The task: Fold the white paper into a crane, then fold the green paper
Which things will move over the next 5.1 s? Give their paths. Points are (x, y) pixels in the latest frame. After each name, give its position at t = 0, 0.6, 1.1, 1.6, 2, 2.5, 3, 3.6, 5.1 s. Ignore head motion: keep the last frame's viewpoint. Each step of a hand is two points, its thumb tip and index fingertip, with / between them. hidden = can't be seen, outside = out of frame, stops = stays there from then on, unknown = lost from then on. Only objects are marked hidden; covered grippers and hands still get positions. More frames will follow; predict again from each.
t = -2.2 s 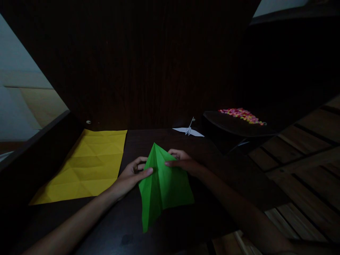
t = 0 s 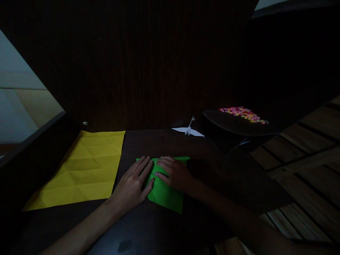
green folded paper: (165, 183) (164, 179) (164, 176) (161, 159) (162, 156) (159, 158) (155, 162) (155, 161) (158, 162)
left hand: (153, 180)/(156, 163) (153, 180)/(151, 162) (149, 176)/(150, 162) (147, 173)/(146, 161) (151, 176)/(149, 166) (154, 183)/(156, 176) (155, 188)/(162, 183) (154, 187)/(161, 183) (149, 193)/(161, 189)
right hand: (155, 175)/(154, 168) (155, 175)/(156, 158) (166, 160)/(170, 147) (153, 195)/(148, 174) (161, 179)/(154, 171) (162, 175)/(161, 172) (163, 174)/(156, 169) (159, 176)/(154, 163) (167, 162)/(167, 143)

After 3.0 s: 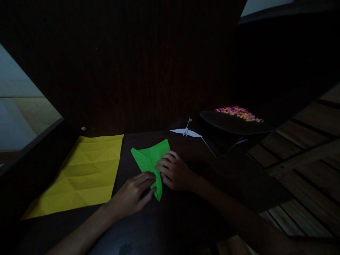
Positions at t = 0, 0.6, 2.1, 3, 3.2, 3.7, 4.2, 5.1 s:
left hand: (154, 190)/(161, 185) (153, 189)/(160, 185) (149, 195)/(161, 191) (146, 182)/(154, 171) (151, 186)/(157, 170) (153, 193)/(158, 171) (156, 195)/(159, 172) (153, 189)/(155, 168)
right hand: (161, 176)/(155, 171) (158, 178)/(153, 166) (165, 164)/(165, 144) (172, 167)/(164, 157) (171, 168)/(164, 159) (168, 170)/(166, 164) (158, 172)/(155, 156) (170, 162)/(167, 147)

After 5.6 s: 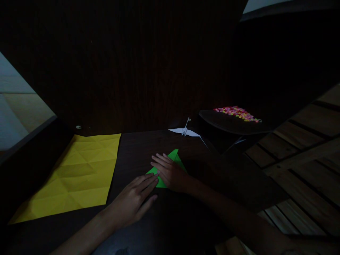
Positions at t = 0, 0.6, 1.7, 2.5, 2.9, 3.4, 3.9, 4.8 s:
green folded paper: (166, 174) (164, 174) (166, 169) (154, 162) (152, 163) (153, 169) (157, 176) (159, 178)
left hand: (155, 197)/(162, 183) (146, 181)/(150, 174) (145, 180)/(147, 182) (150, 189)/(157, 183) (151, 191)/(159, 177) (154, 201)/(165, 186) (160, 208)/(168, 195) (157, 213)/(170, 193)
right hand: (159, 173)/(150, 164) (156, 177)/(150, 169) (154, 175)/(156, 176) (156, 173)/(154, 167) (156, 173)/(153, 167) (160, 164)/(157, 156) (154, 176)/(148, 164) (161, 165)/(156, 152)

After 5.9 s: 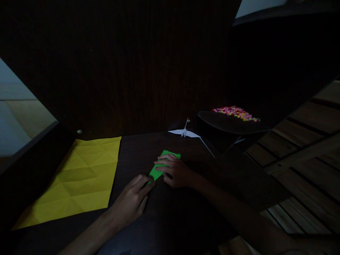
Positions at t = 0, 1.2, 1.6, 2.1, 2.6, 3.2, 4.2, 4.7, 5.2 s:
green folded paper: (161, 167) (164, 171) (165, 172) (164, 171) (162, 172) (157, 173) (154, 173) (157, 176) (159, 181)
left hand: (146, 192)/(159, 185) (150, 190)/(157, 183) (151, 191)/(158, 187) (151, 191)/(162, 188) (151, 190)/(160, 175) (149, 202)/(165, 196) (158, 228)/(170, 199) (159, 231)/(174, 205) (162, 229)/(177, 208)
right hand: (163, 175)/(154, 171) (157, 177)/(155, 174) (157, 178)/(152, 171) (156, 178)/(149, 165) (157, 177)/(153, 156) (155, 178)/(153, 156) (156, 176)/(152, 176) (156, 175)/(150, 169) (157, 174)/(150, 167)

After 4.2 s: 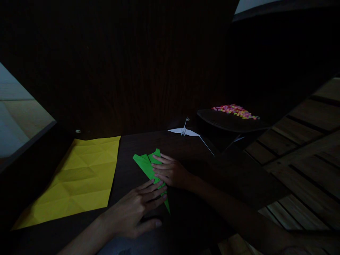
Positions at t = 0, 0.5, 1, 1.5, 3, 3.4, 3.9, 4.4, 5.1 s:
green folded paper: (154, 172) (157, 175) (159, 180) (159, 179) (149, 171) stops
left hand: (158, 227)/(170, 198) (159, 230)/(174, 204) (162, 228)/(176, 207) (162, 225)/(171, 204) (155, 191)/(157, 181) (154, 191)/(155, 181) (156, 196)/(155, 180) (156, 197)/(156, 180) (152, 182)/(156, 180)
right hand: (156, 175)/(152, 175) (156, 174)/(150, 168) (156, 173)/(149, 166) (157, 182)/(152, 161) (159, 167)/(154, 163) (157, 172)/(153, 170) (156, 175)/(152, 172) stops

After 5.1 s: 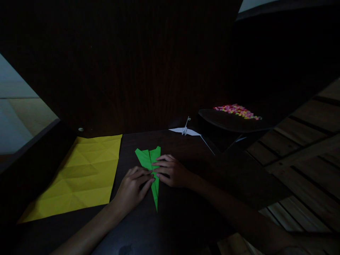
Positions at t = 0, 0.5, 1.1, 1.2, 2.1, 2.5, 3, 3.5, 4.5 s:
green folded paper: (151, 169) (151, 168) (154, 163) (155, 161) (159, 164) stops
left hand: (153, 180)/(157, 179) (158, 192)/(155, 179) (148, 187)/(155, 176) (147, 185)/(155, 175) (151, 183)/(154, 173) (150, 183)/(155, 172) (152, 185)/(155, 173) (150, 183)/(155, 173) (149, 180)/(151, 173)
right hand: (156, 176)/(152, 172) (156, 176)/(152, 173) (159, 176)/(153, 172) (158, 174)/(153, 171) (156, 178)/(152, 170) (155, 182)/(152, 172) (155, 178)/(151, 176) (156, 180)/(151, 175) (168, 160)/(164, 153)

